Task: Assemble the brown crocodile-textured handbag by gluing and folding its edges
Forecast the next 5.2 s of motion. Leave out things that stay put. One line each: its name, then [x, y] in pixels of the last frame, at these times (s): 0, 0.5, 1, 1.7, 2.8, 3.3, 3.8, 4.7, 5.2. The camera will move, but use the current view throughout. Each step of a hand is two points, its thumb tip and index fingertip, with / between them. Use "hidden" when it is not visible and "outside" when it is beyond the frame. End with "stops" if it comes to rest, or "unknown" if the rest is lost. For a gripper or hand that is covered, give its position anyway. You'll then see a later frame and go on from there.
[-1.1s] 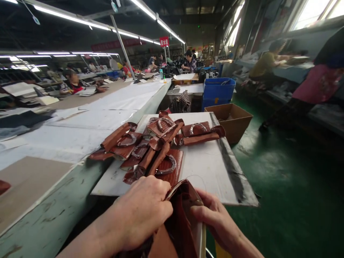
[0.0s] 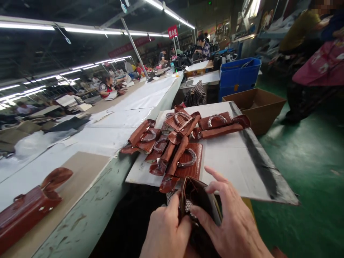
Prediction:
brown crocodile-textured handbag: [198, 219] [197, 220] [197, 219] [174, 249] [181, 245] [183, 243] [184, 238] [185, 232] [183, 240]
left hand: [183, 212]/[186, 196] [185, 220]/[187, 194] [186, 221]/[187, 195] [167, 233]/[176, 223] [167, 245]/[173, 242] unknown
right hand: [197, 206]/[204, 194] [208, 197]/[199, 196] [200, 193]/[200, 190] [194, 202]/[181, 200] [178, 196]/[180, 203] [178, 193]/[180, 201] [179, 194]/[180, 201] [185, 193]/[182, 200] [179, 198]/[177, 206]

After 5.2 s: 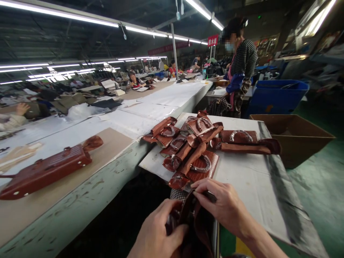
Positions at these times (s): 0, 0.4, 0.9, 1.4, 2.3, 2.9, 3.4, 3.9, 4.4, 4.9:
brown crocodile-textured handbag: [197, 231] [202, 222] [197, 222] [184, 229] [208, 257] [216, 251] outside [207, 245] [210, 238] [210, 231]
left hand: [183, 225]/[188, 209] [196, 195]/[199, 197] [199, 194]/[199, 184] [187, 179]/[194, 180] [203, 225]/[205, 233] [211, 205]/[210, 213] [212, 217]/[209, 225] [197, 207]/[200, 219] [203, 200]/[206, 207] [204, 194]/[206, 201]
right hand: [200, 194]/[197, 200] [204, 194]/[208, 200] [202, 185]/[209, 185] [210, 253]/[202, 257] [218, 250]/[214, 224] [226, 237]/[215, 214] [217, 239]/[204, 218] [214, 221]/[201, 209] [215, 211]/[204, 207] [214, 205]/[204, 204]

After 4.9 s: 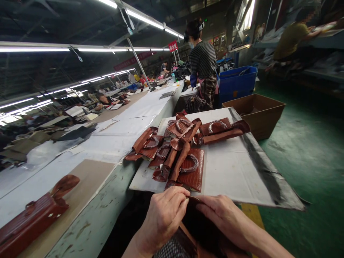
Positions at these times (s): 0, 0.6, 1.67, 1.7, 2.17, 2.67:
brown crocodile-textured handbag: [198, 235] [198, 242] [181, 256] [181, 256] [184, 254] [195, 255]
left hand: [185, 200]/[188, 206] [185, 204]/[181, 201] [166, 224]/[170, 228] [167, 223]/[171, 226] [169, 216]/[175, 217] [172, 217]/[176, 215]
right hand: [198, 206]/[191, 208] [196, 216]/[189, 215] [178, 219]/[178, 230] [178, 218]/[179, 231] [178, 215]/[181, 227] [183, 211]/[184, 221]

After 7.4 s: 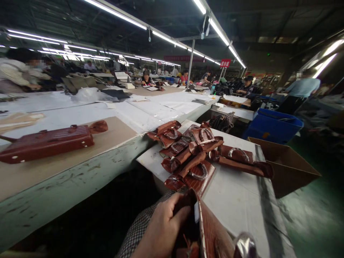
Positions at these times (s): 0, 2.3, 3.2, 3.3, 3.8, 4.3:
brown crocodile-textured handbag: [204, 233] [182, 209] [203, 210] [203, 210] [203, 213] [203, 216]
left hand: [190, 211]/[195, 204] [193, 169]/[195, 175] [202, 189]/[206, 189] [202, 188]/[206, 190] [203, 187]/[206, 189] [199, 187]/[201, 194]

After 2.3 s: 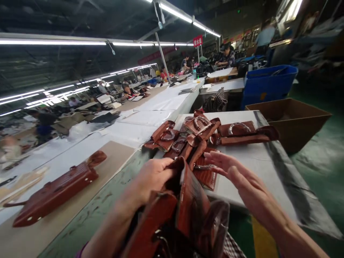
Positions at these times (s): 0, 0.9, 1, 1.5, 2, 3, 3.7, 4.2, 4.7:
brown crocodile-textured handbag: [180, 219] [206, 207] [206, 208] [207, 210] [208, 213] [206, 216] stops
left hand: [182, 172]/[188, 177] [202, 185]/[205, 184] [202, 184]/[205, 185] [201, 183]/[205, 185] [198, 185]/[202, 190] [199, 191]/[204, 191] [197, 189]/[202, 195] [194, 189]/[198, 194] [199, 192]/[203, 191]
right hand: [226, 169]/[212, 157] [216, 190]/[207, 180] [216, 191]/[207, 180] [214, 196]/[207, 185] [213, 198]/[206, 188] [215, 199]/[209, 192] [216, 200]/[209, 193] [217, 198]/[207, 190] [214, 197]/[208, 194]

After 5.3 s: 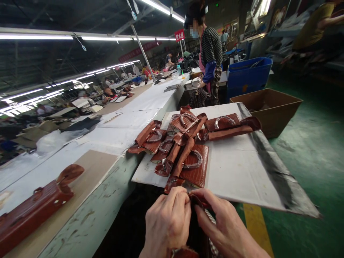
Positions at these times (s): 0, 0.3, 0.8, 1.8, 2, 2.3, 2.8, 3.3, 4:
brown crocodile-textured handbag: [195, 235] [197, 235] [197, 238] [198, 235] [197, 237] [198, 238] [196, 239] [194, 239] [193, 251]
left hand: [183, 199]/[188, 205] [185, 201]/[189, 210] [188, 203]/[192, 210] [185, 213]/[185, 212] [186, 213]/[181, 213] [186, 210]/[177, 213] [188, 212]/[181, 210] [183, 216]/[178, 216] [183, 223]/[174, 222]
right hand: [199, 209]/[191, 201] [200, 206]/[191, 200] [205, 206]/[189, 196] [199, 201]/[197, 207] [199, 204]/[198, 211] [199, 209]/[198, 217] [200, 222]/[203, 223] [192, 223]/[195, 206] [191, 226]/[194, 233]

